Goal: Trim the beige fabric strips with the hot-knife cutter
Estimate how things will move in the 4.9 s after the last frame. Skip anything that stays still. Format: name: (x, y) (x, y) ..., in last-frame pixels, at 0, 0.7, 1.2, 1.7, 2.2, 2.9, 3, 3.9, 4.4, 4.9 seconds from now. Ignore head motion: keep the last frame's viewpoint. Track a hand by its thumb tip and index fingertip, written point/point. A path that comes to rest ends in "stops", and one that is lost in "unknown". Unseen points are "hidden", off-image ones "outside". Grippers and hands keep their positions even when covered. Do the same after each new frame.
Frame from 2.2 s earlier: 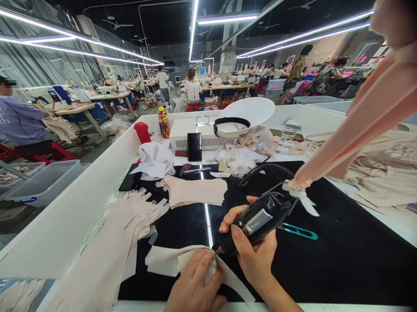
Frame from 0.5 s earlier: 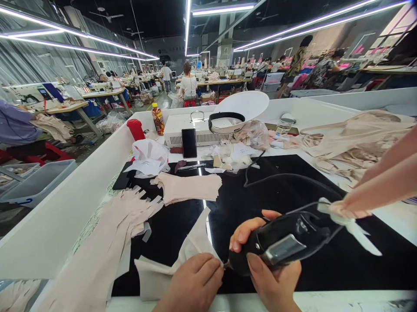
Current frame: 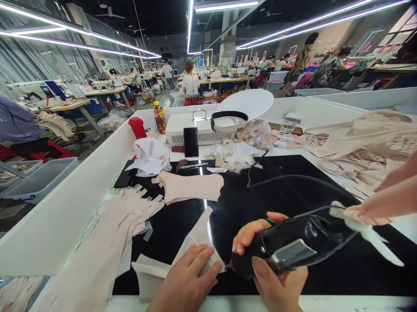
black hot-knife cutter: (290, 246) (271, 227) (263, 219) (277, 236) (278, 238) (276, 234) (276, 232) (258, 221) (264, 228) (264, 227)
beige fabric piece: (189, 258) (192, 255) (191, 256) (201, 265) (209, 274) (210, 274) (209, 274) (210, 270) (212, 276) (212, 274)
left hand: (214, 274)/(220, 264) (216, 276)/(221, 263) (217, 277)/(220, 263) (222, 290)/(223, 275) (207, 264)/(215, 261) (214, 275)/(219, 263) (214, 275)/(219, 262) (220, 281)/(220, 264) (208, 247)/(213, 250) (205, 250)/(211, 249)
right hand: (255, 249)/(270, 217) (241, 228)/(257, 205) (234, 219)/(251, 198) (246, 239)/(261, 211) (246, 240)/(260, 213) (245, 237)/(261, 210) (244, 235)/(260, 208) (229, 223)/(247, 202) (236, 228)/(252, 205) (235, 228)/(253, 205)

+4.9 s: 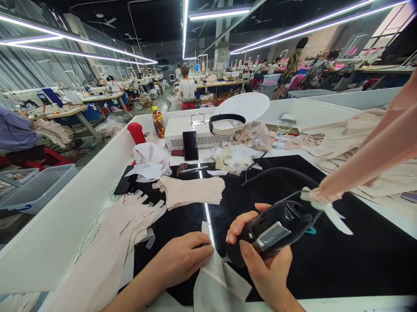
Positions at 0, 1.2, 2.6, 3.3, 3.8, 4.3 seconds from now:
black hot-knife cutter: (270, 231) (279, 229) (241, 214) (238, 207) (236, 203) (244, 198)
beige fabric piece: (218, 282) (218, 279) (220, 275) (219, 274) stops
left hand: (209, 256)/(215, 255) (210, 282)/(219, 261) (217, 290)/(222, 263) (215, 288)/(222, 261) (214, 286)/(222, 260) (208, 276)/(219, 253)
right hand: (241, 233)/(257, 209) (234, 229)/(255, 209) (225, 212)/(242, 195) (221, 207)/(237, 191) (219, 203)/(235, 188) (218, 203)/(233, 196)

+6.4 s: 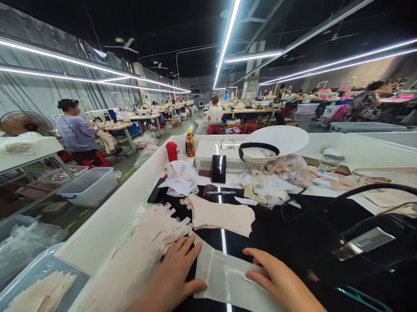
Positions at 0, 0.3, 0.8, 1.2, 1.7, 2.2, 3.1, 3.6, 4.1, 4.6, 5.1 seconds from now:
beige fabric piece: (228, 277) (224, 275) (223, 247) (219, 216) (216, 215) (220, 214) stops
beige fabric piece: hidden hidden hidden hidden hidden (136, 251) (167, 274) (211, 288) (219, 285) (214, 306) (212, 303)
left hand: (200, 284)/(202, 244) (194, 248)/(201, 235) (197, 225)/(193, 227) (199, 197)/(197, 194) (195, 199)/(194, 193) (147, 216)/(148, 222) (165, 277)/(167, 287) (199, 284)/(200, 288) (205, 269)/(203, 279) (221, 284)/(216, 296) (217, 263)/(209, 281)
right hand: (251, 270)/(241, 255) (252, 269)/(240, 256) (245, 239)/(246, 248) (237, 207)/(235, 209) (232, 210)/(228, 207) (224, 228)/(219, 225) unknown

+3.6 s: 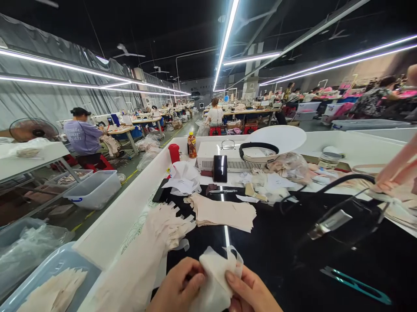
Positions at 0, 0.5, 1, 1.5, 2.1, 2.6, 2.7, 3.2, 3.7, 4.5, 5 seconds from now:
black hot-knife cutter: (332, 229) (332, 229) (332, 229) (332, 229) (332, 229) (332, 229) (332, 229) (351, 223) (306, 219) (302, 219) (301, 219)
beige fabric piece: (215, 279) (223, 276) (218, 294) (217, 292) (231, 286) (227, 299) (229, 304) (230, 305) (235, 301) (232, 300) (231, 301)
left hand: (204, 276)/(205, 281) (209, 261)/(207, 272) (224, 273)/(220, 286) (221, 255)/(214, 272) (229, 254)/(235, 252) (258, 311)/(260, 303) outside/(265, 308) outside/(265, 289) outside/(260, 284) outside/(258, 285) outside/(257, 286)

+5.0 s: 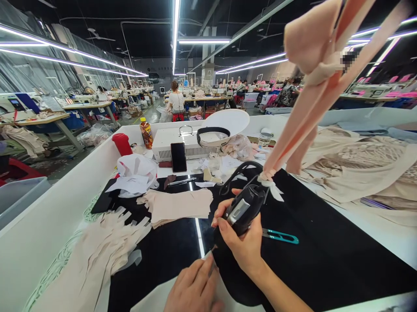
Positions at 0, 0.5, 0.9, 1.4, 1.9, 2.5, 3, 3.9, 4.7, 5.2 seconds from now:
black hot-knife cutter: (244, 209) (245, 209) (243, 211) (240, 212) (235, 218) (238, 217) (237, 215) (294, 267) (300, 269) (304, 271)
beige fabric piece: (193, 295) (193, 295) (192, 296) (192, 296) (192, 296) (192, 297) (192, 298) (166, 293) (166, 290) (166, 288)
left hand: (221, 296)/(216, 268) (220, 295)/(216, 268) (220, 296)/(216, 267) (218, 292)/(216, 267) (218, 291)/(216, 266) (217, 288)/(216, 266) (220, 292)/(216, 267) (218, 293)/(225, 291) (221, 288)/(226, 289) (222, 290)/(225, 295)
right hand: (216, 216)/(233, 194) (218, 215)/(236, 194) (218, 216)/(235, 196) (215, 215)/(231, 196) (211, 220)/(228, 199) (213, 220)/(231, 199) (213, 218)/(230, 197) (244, 257)/(261, 223) (245, 260)/(264, 227) (244, 260)/(262, 227)

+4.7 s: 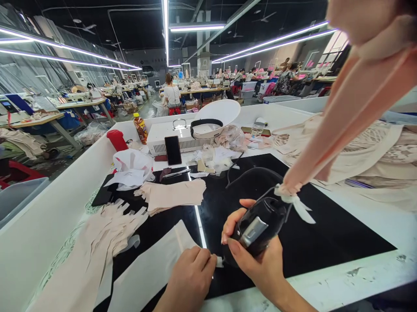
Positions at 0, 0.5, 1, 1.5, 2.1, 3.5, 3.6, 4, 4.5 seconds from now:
black hot-knife cutter: (255, 229) (255, 230) (265, 224) (264, 223) (262, 222) (264, 232) stops
right hand: (226, 234)/(242, 205) (224, 233)/(240, 205) (233, 228)/(250, 204) (232, 227)/(249, 203) (229, 226)/(247, 202) (231, 234)/(247, 211) (232, 234)/(247, 212) (235, 234)/(248, 211) (236, 232)/(249, 209)

